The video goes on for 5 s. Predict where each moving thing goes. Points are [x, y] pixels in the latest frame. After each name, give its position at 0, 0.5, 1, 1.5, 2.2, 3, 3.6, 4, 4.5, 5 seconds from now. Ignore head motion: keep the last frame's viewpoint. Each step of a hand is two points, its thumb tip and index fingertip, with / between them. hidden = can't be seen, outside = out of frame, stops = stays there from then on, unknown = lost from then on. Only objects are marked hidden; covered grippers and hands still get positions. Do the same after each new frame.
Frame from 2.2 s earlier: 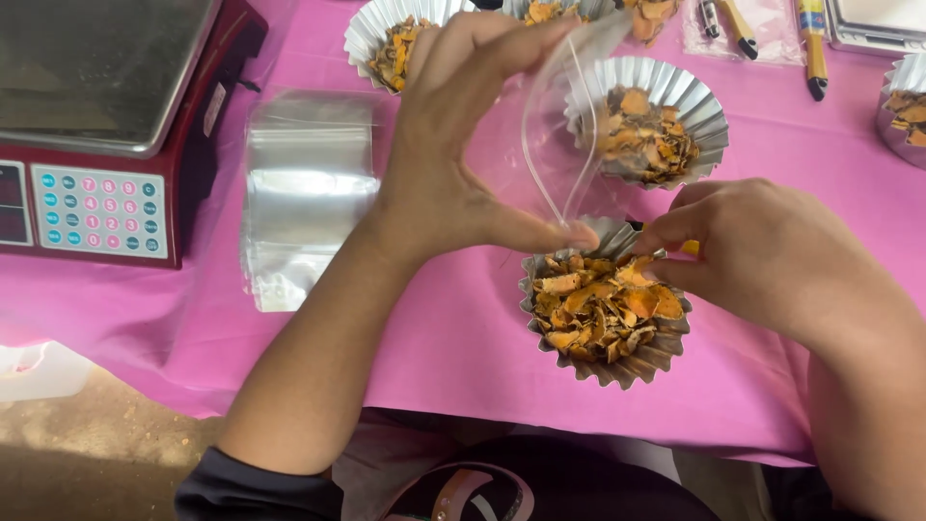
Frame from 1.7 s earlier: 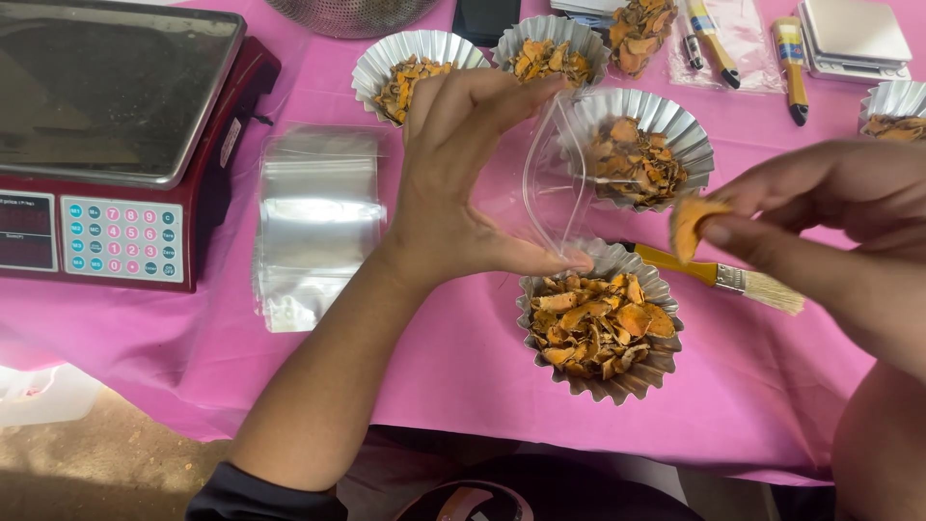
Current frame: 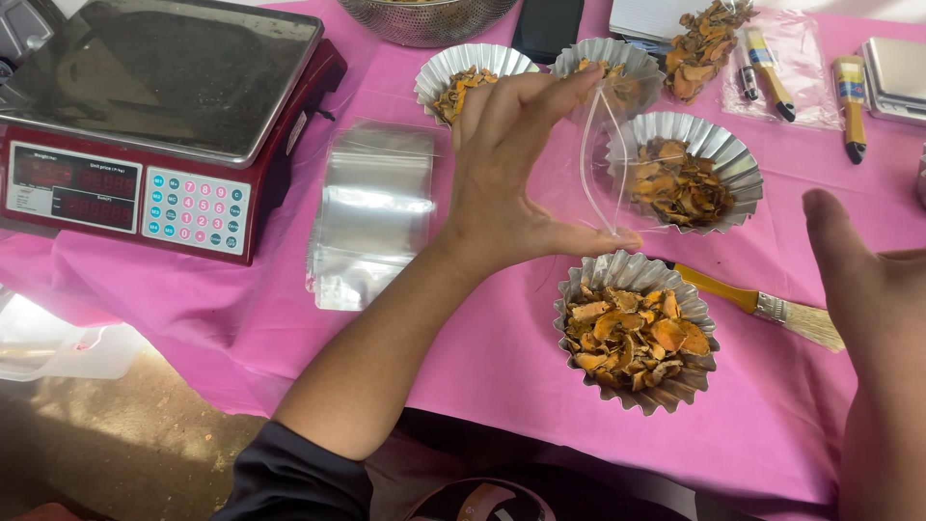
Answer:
clear zip bag: [600, 162] [601, 169] [638, 213] [449, 195] [580, 172] [376, 199] [382, 204] stops
yellow-handled paintbrush: [750, 301] [750, 301] [750, 301] [750, 301] [750, 301] [750, 301] [750, 301] [750, 301] [798, 274] outside
left hand: [637, 256]/[589, 80] [640, 261]/[597, 85] [665, 318]/[630, 108] [560, 305]/[394, 18] [653, 326]/[538, 42] [456, 158]/[309, 116] [499, 150]/[342, 70] [669, 270]/[632, 245] [667, 333]/[603, 316] [659, 236]/[640, 257]

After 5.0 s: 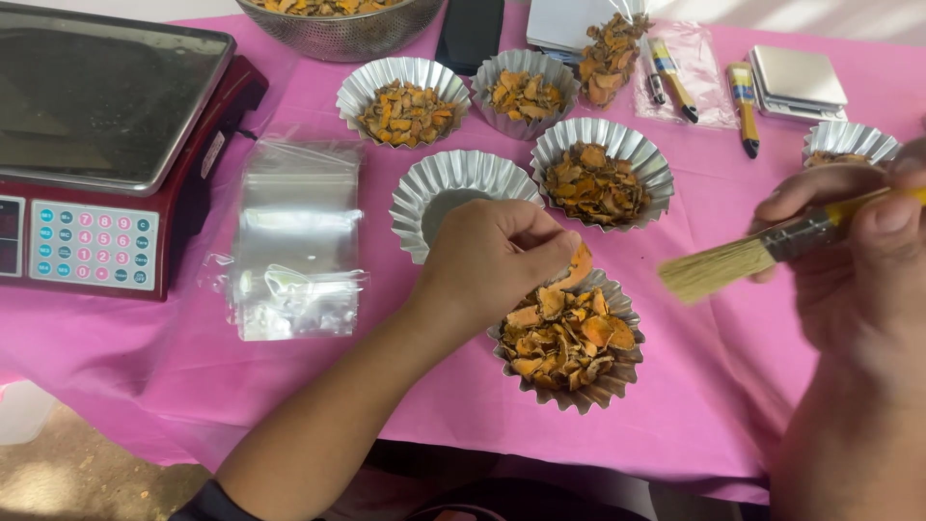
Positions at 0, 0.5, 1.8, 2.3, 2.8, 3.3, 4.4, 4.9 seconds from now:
yellow-handled paintbrush: [825, 224] hidden [623, 287] [638, 275] [782, 273] [684, 302] [772, 228] [671, 240]
fluted metal tin of dried slices: [567, 336] [567, 336] [583, 351] [569, 353] stops
curved dried orange slice: [574, 266] [568, 234] hidden hidden [478, 215] stops
thin dried orange slice: hidden hidden hidden hidden hidden [578, 299] [622, 312] [595, 310]
left hand: [572, 242]/[557, 263] [566, 220]/[548, 256] [485, 181]/[472, 201] [591, 298]/[580, 270] [605, 351]/[596, 361] [564, 277]/[547, 304] [598, 296]/[606, 294] [585, 282]/[591, 287]
right hand: [891, 201]/[881, 181] [669, 271]/[668, 263] [623, 304]/[612, 299] [622, 288]/[611, 296] [847, 239]/[806, 229] [753, 313]/[716, 320] [828, 208]/[815, 193] [675, 267]/[664, 261]

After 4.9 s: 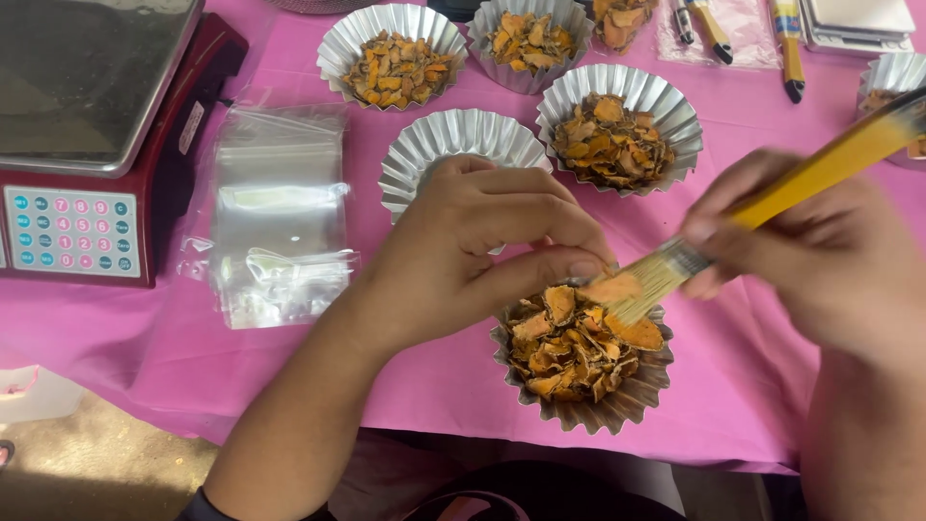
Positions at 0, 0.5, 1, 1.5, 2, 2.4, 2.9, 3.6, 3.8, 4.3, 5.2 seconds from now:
yellow-handled paintbrush: [745, 217] [773, 206] [763, 205] [771, 207] [769, 215] [740, 265] [742, 261] [757, 245] [752, 269] [764, 260] [889, 182]
thin dried orange slice: [611, 288] [506, 349] [506, 349] [506, 349] hidden hidden hidden hidden hidden hidden hidden
tiny dried orange piece: hidden [565, 295] [502, 254] [455, 223] [419, 199] stops
small oblong dried orange slice: hidden hidden hidden hidden hidden [560, 266] [497, 187] [448, 183] stops
bright dried orange slice: hidden hidden hidden hidden hidden hidden hidden hidden [580, 279] [580, 254] [612, 277]
left hand: [599, 259]/[607, 263] [560, 288]/[538, 307] [499, 172]/[463, 201] [504, 321]/[533, 326] [527, 333]/[521, 365] [545, 258]/[559, 271] [495, 180]/[483, 198] [549, 277]/[544, 296] [565, 272]/[506, 285] [566, 263]/[562, 279] [586, 287]/[606, 276]
right hand: [706, 232]/[692, 226] [733, 186]/[733, 186] [734, 187]/[736, 180] [744, 182]/[745, 185] [743, 191]/[743, 196] [696, 280]/[709, 250] [694, 270]/[698, 259] [714, 237]/[722, 235] [712, 286]/[700, 273] [722, 261]/[729, 246] [883, 197]/[848, 184]

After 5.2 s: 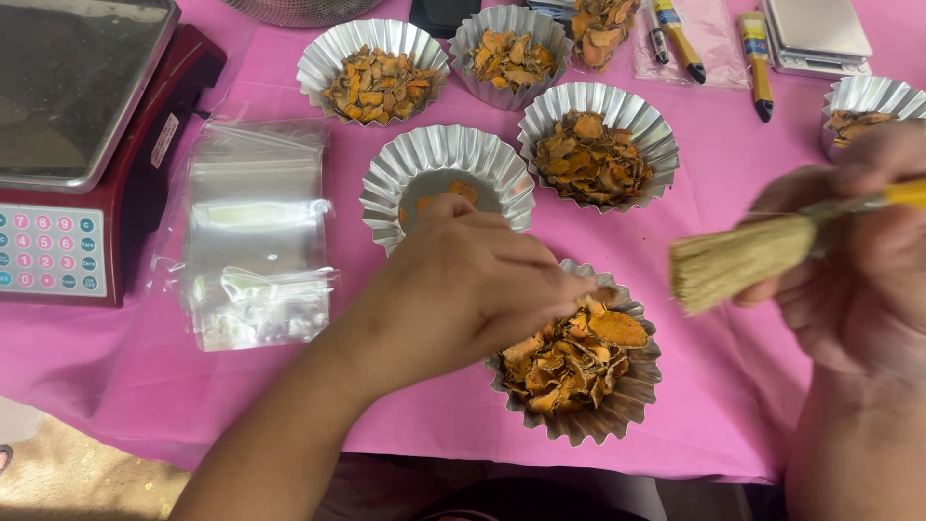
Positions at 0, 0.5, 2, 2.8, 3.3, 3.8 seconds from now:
yellow-handled paintbrush: [861, 204] [727, 222] [830, 213] [731, 266] [697, 295] [714, 322]
bright dried orange slice: [596, 297] hidden [413, 207] stops
left hand: [571, 305]/[590, 295] [569, 309]/[592, 347] [587, 326]/[580, 349] [546, 276]/[556, 288] [543, 269]/[551, 279] [546, 267]/[554, 279]
right hand: [855, 219]/[822, 205] [672, 256]/[655, 218] [771, 197]/[804, 176] [664, 286]/[667, 249] [628, 312]/[610, 301] [634, 341]/[645, 306]

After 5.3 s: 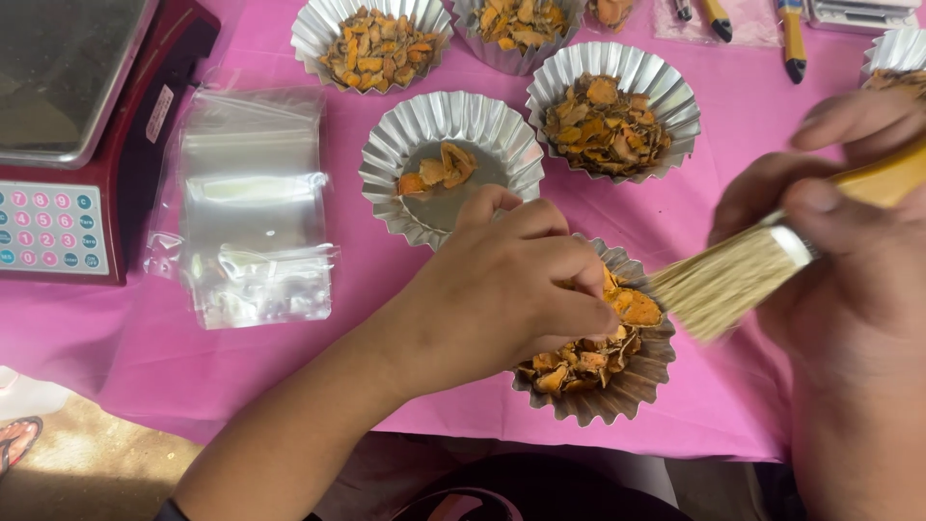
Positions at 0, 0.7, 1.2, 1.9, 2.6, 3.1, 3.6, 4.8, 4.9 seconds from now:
yellow-handled paintbrush: [839, 210] [790, 223] [748, 217] [768, 220] [731, 246] [798, 210] [809, 287] [774, 296] [718, 302]
left hand: [586, 310]/[584, 333] [596, 317]/[591, 321] [572, 313]/[581, 331] [576, 317]/[568, 330] [575, 319]/[556, 338] [576, 299]/[565, 309] [561, 255]/[568, 268] [565, 312]/[546, 327] [547, 300]/[543, 311]
right hand: [784, 200]/[807, 150] [721, 213]/[731, 180] [669, 228]/[675, 193] [691, 233]/[692, 200] [643, 269]/[646, 232] [713, 199]/[732, 178] [729, 280]/[750, 241] [695, 317]/[687, 279] [635, 309]/[629, 280]

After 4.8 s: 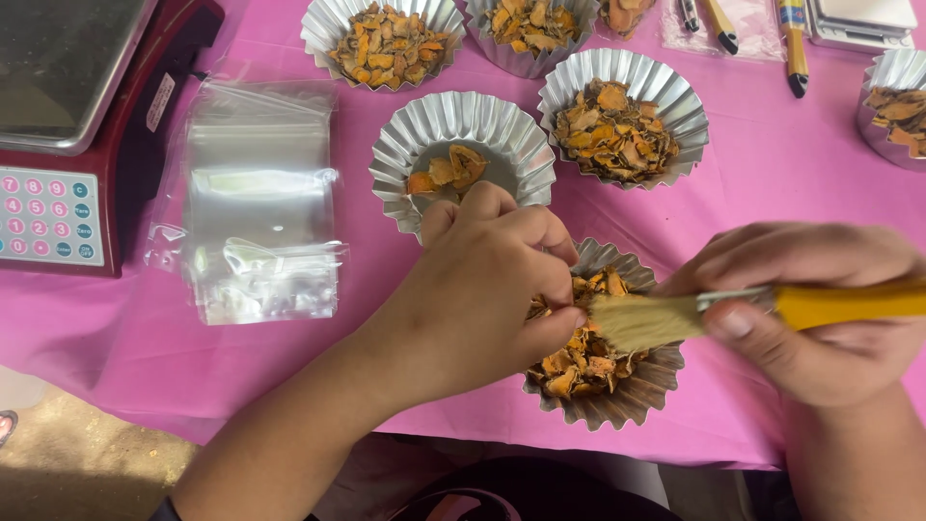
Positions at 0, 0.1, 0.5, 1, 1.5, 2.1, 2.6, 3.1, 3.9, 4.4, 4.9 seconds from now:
yellow-handled paintbrush: [796, 305] [739, 309] [754, 293] [765, 313] [768, 302] [795, 292] [812, 293] [770, 271] [755, 258] [821, 229] [823, 209]
small dried orange chip: hidden hidden [580, 283] [567, 250] [555, 219] hidden hidden hidden hidden hidden hidden
small brownish dried slice: hidden hidden hidden hidden hidden hidden hidden hidden hidden [598, 276] [571, 235]
left hand: [580, 316]/[560, 330] [562, 304]/[557, 315] [572, 291]/[550, 313] [576, 284]/[545, 307] [551, 223]/[534, 236] [551, 336]/[537, 316] [578, 291]/[587, 256] [580, 298]/[605, 252] [566, 295]/[606, 255] [583, 270]/[606, 259] [562, 232]/[585, 220]
right hand: [714, 324]/[707, 286] [653, 314]/[649, 285] [668, 283]/[673, 252] [679, 312]/[675, 278] [685, 279]/[686, 242] [718, 261]/[730, 230] [725, 267]/[711, 259] [688, 262]/[707, 220] [674, 248]/[684, 214] [739, 208]/[759, 181] [730, 216]/[731, 172]

